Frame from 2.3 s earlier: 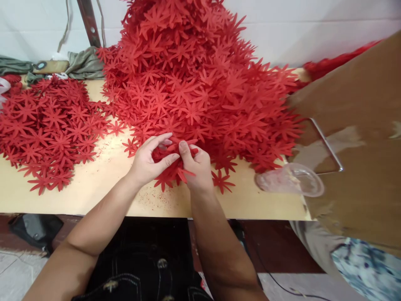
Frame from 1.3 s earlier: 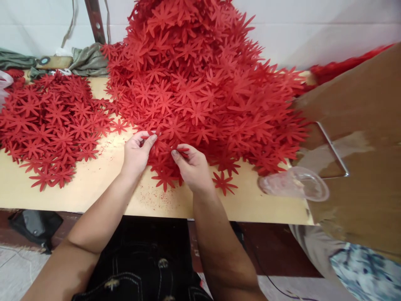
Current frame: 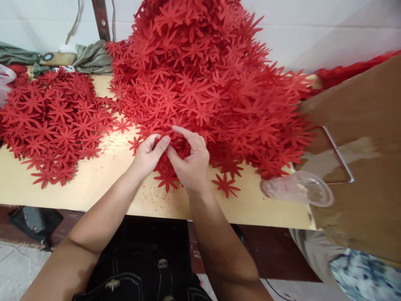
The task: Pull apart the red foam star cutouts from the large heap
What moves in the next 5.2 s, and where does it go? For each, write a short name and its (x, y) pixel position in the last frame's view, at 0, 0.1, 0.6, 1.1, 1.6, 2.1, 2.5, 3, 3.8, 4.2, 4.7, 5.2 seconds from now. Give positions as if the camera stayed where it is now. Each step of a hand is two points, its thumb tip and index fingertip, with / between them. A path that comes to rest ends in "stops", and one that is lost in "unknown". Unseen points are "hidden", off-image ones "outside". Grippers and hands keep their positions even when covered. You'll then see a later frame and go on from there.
left hand: (173, 136)/(165, 147) (181, 144)/(171, 147) (180, 149)/(174, 144) (176, 140)/(162, 151) (180, 148)/(172, 150) (174, 136)/(163, 153) (178, 138)/(172, 150) (178, 138)/(166, 151) (174, 147)/(171, 147) (176, 142)/(167, 148) (173, 138)/(166, 146) (176, 136)/(167, 149)
right hand: (168, 146)/(170, 134) (172, 146)/(173, 140) (225, 121)/(226, 127) (169, 148)/(172, 140) (206, 128)/(205, 132) (168, 147)/(169, 145) (179, 139)/(178, 143) (169, 153)/(177, 140) (173, 147)/(176, 148) (170, 147)/(177, 145) (169, 146)/(172, 144) (170, 147)/(173, 146)

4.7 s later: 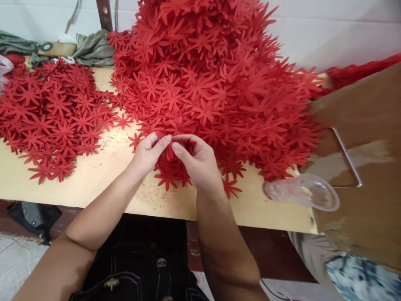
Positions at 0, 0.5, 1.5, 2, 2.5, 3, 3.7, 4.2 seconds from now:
stack of red foam star cutouts: (174, 145) (174, 144) (186, 141) (184, 140) (182, 143) (175, 145) (182, 150) (176, 152)
left hand: (176, 135)/(168, 144) (179, 133)/(169, 147) (165, 147)/(172, 133) (179, 143)/(177, 131) (182, 146)/(182, 134) (171, 136)/(171, 139) (169, 138)/(165, 119) (163, 131)/(164, 133)
right hand: (171, 144)/(174, 141) (172, 145)/(175, 144) (187, 139)/(190, 141) (187, 136)/(186, 138) (180, 136)/(186, 151) (175, 143)/(175, 150) (178, 142)/(185, 157) (169, 152)/(169, 155)

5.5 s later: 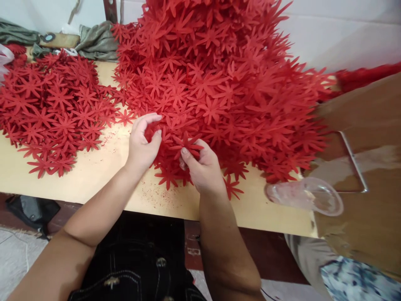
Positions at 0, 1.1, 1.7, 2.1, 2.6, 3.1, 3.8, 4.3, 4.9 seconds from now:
left hand: (161, 127)/(159, 120) (166, 131)/(164, 127) (184, 144)/(184, 142) (165, 135)/(163, 114) (191, 151)/(190, 143) (157, 123)/(155, 124) (177, 139)/(175, 142) (169, 136)/(157, 111) (182, 144)/(183, 145)
right hand: (178, 146)/(183, 151) (179, 148)/(184, 150) (188, 143)/(187, 158) (182, 146)/(183, 153) (189, 142)/(191, 158) (178, 151)/(185, 151) (180, 149)/(182, 159) (184, 148)/(188, 162) (183, 151)/(183, 157)

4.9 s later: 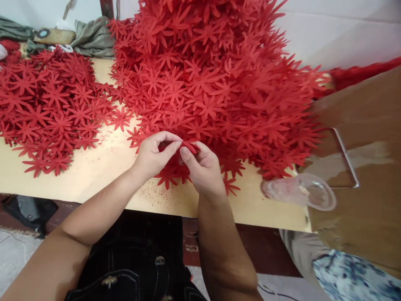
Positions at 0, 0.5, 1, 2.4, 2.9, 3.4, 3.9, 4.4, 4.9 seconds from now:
stack of red foam star cutouts: (186, 148) (196, 149) (194, 144) (209, 140) (195, 143) (190, 144) (183, 146) (224, 142) (195, 145)
left hand: (180, 142)/(180, 143) (171, 133)/(166, 122) (153, 117)/(168, 128) (188, 140)/(169, 153) (189, 146)/(184, 141) (176, 137)/(169, 144) (184, 133)/(165, 149) (176, 127)/(165, 135) (181, 134)/(160, 141)
right hand: (180, 149)/(181, 154) (185, 147)/(192, 147) (191, 139)/(191, 153) (196, 135)/(201, 135) (188, 137)/(186, 148) (183, 141)/(182, 144) (174, 144)/(178, 142) (219, 130)/(218, 139) (180, 143)/(188, 140)

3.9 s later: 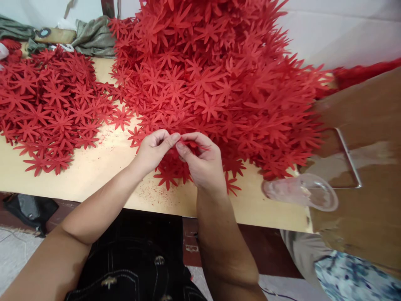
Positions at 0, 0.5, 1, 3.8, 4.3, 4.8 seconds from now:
stack of red foam star cutouts: (184, 145) (225, 141) (196, 145) hidden hidden hidden
small stack of red foam star cutouts: hidden hidden hidden hidden (117, 96) (141, 60)
left hand: (185, 132)/(165, 148) (176, 126)/(165, 134) (182, 133)/(161, 140) (176, 149)/(182, 149) (176, 153)/(179, 151) (173, 148)/(180, 150)
right hand: (175, 143)/(179, 141) (220, 129)/(219, 138) (181, 142)/(189, 139) unknown

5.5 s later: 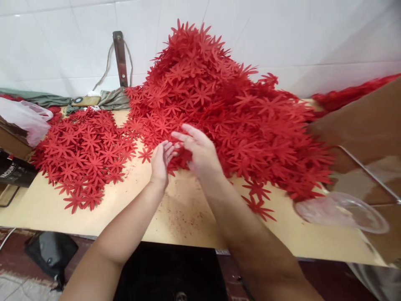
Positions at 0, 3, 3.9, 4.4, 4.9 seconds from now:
small stack of red foam star cutouts: (175, 147) (209, 171) (192, 172) (202, 167) (209, 156)
left hand: (161, 145)/(171, 144) (206, 163)/(208, 159) (185, 161)/(192, 170) (206, 161)/(208, 161) (217, 156)/(215, 153)

